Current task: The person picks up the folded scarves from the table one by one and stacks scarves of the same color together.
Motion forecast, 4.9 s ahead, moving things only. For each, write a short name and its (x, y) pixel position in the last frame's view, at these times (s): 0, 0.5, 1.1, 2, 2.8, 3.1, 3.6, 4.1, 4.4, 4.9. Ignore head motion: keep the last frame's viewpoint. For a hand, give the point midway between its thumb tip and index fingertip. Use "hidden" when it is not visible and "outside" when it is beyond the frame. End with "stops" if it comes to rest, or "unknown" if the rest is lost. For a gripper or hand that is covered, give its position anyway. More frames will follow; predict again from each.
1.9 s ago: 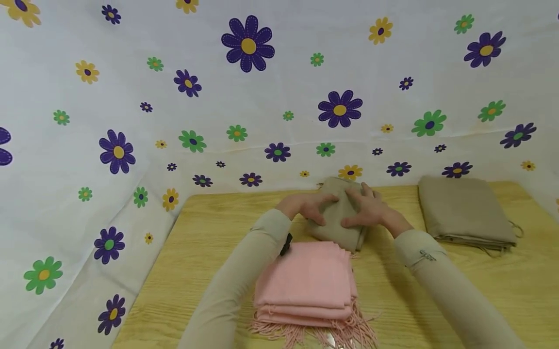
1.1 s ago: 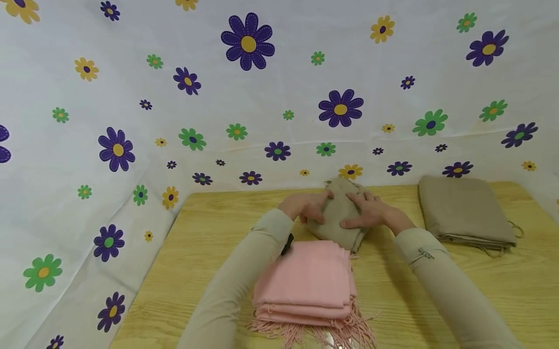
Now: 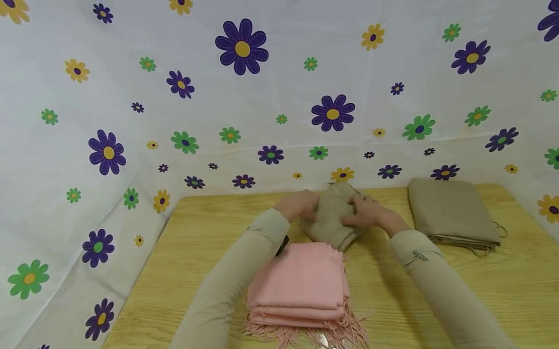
folded beige scarf: (334, 215) (335, 216) (336, 214) (337, 212) (337, 211) (338, 211) (338, 211) (340, 206) (341, 202) (342, 198)
left hand: (302, 212) (303, 221) (300, 205) (307, 206) (309, 203) (312, 205) (313, 205) (316, 199) (316, 195) (315, 190)
right hand: (334, 209) (335, 209) (339, 209) (335, 204) (337, 201) (337, 201) (334, 205) (337, 200) (338, 196) (338, 193)

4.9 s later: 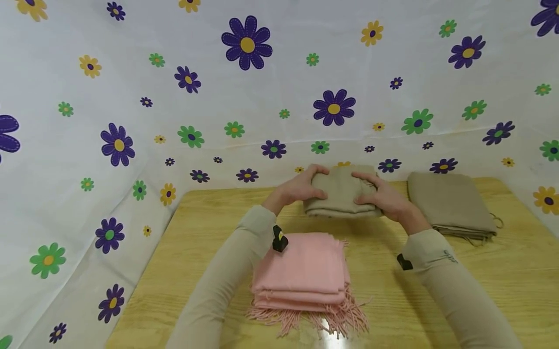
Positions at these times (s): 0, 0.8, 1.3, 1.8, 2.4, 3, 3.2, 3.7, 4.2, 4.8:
folded beige scarf: (342, 190) (340, 197) (343, 201) (344, 207) (348, 216) (348, 223) (348, 223) (352, 225) (357, 230) (365, 233)
left hand: (317, 183) (312, 183) (312, 189) (312, 195) (313, 203) (309, 211) (309, 211) (313, 213) (318, 215) (324, 220)
right hand: (339, 186) (342, 191) (345, 196) (347, 201) (349, 208) (353, 209) (354, 208) (359, 210) (364, 214) (371, 219)

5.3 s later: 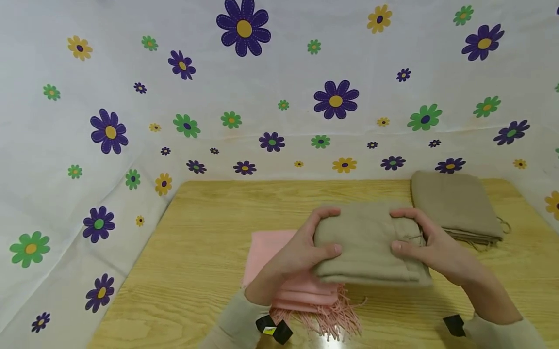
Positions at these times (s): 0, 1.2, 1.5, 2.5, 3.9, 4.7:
folded beige scarf: (369, 241) (382, 247) (387, 248) (399, 261) (398, 275) (396, 274)
left hand: (328, 223) (341, 229) (346, 229) (360, 244) (355, 265) (323, 277)
right hand: (375, 224) (387, 230) (390, 232) (398, 246) (396, 265) (371, 285)

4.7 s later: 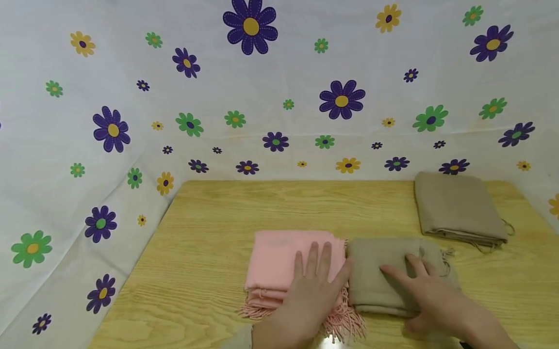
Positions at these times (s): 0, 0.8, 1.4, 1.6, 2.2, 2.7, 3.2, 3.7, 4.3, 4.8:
folded beige scarf: (401, 275) (387, 255) (383, 249) (383, 248) (373, 247) (363, 247) stops
stack of folded pink scarves: (297, 269) (296, 247) (293, 240) (292, 240) (286, 240) (278, 241) stops
left hand: (328, 278) (310, 247) (307, 242) (307, 241) (302, 243) (297, 243) (298, 245) (313, 254) (376, 222) (399, 204)
right hand: (376, 286) (359, 262) (365, 256) (368, 254) (359, 254) (350, 254) (363, 252) (364, 250) (398, 228) (423, 210)

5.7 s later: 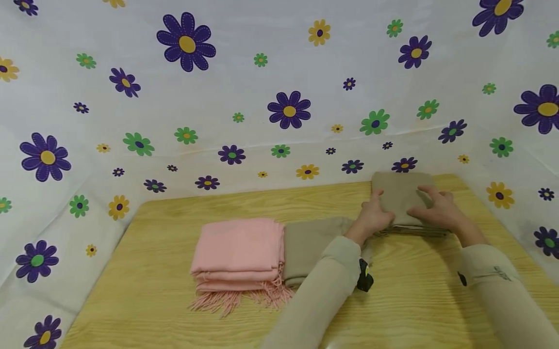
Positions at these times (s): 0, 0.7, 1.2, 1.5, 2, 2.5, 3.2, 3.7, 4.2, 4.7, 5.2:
folded beige scarf: (407, 202) (406, 202) (409, 203) (411, 205) (411, 209) (412, 210) (416, 214) (415, 213) (412, 215) stops
left hand: (372, 200) (375, 209) (376, 213) (376, 211) (373, 212) (381, 217) (377, 212) stops
right hand: (397, 197) (397, 201) (399, 204) (400, 207) (400, 209) (403, 216) unknown

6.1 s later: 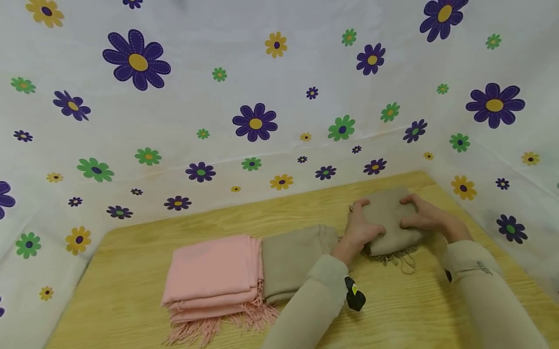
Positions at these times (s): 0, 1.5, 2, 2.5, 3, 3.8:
folded beige scarf: (392, 221) (389, 218) (389, 215) (386, 216) (377, 214) (365, 212)
left hand: (361, 213) (355, 206) (356, 203) (353, 204) (342, 203) (326, 200)
right hand: (384, 210) (384, 204) (389, 201) (387, 204) (377, 202) (367, 197)

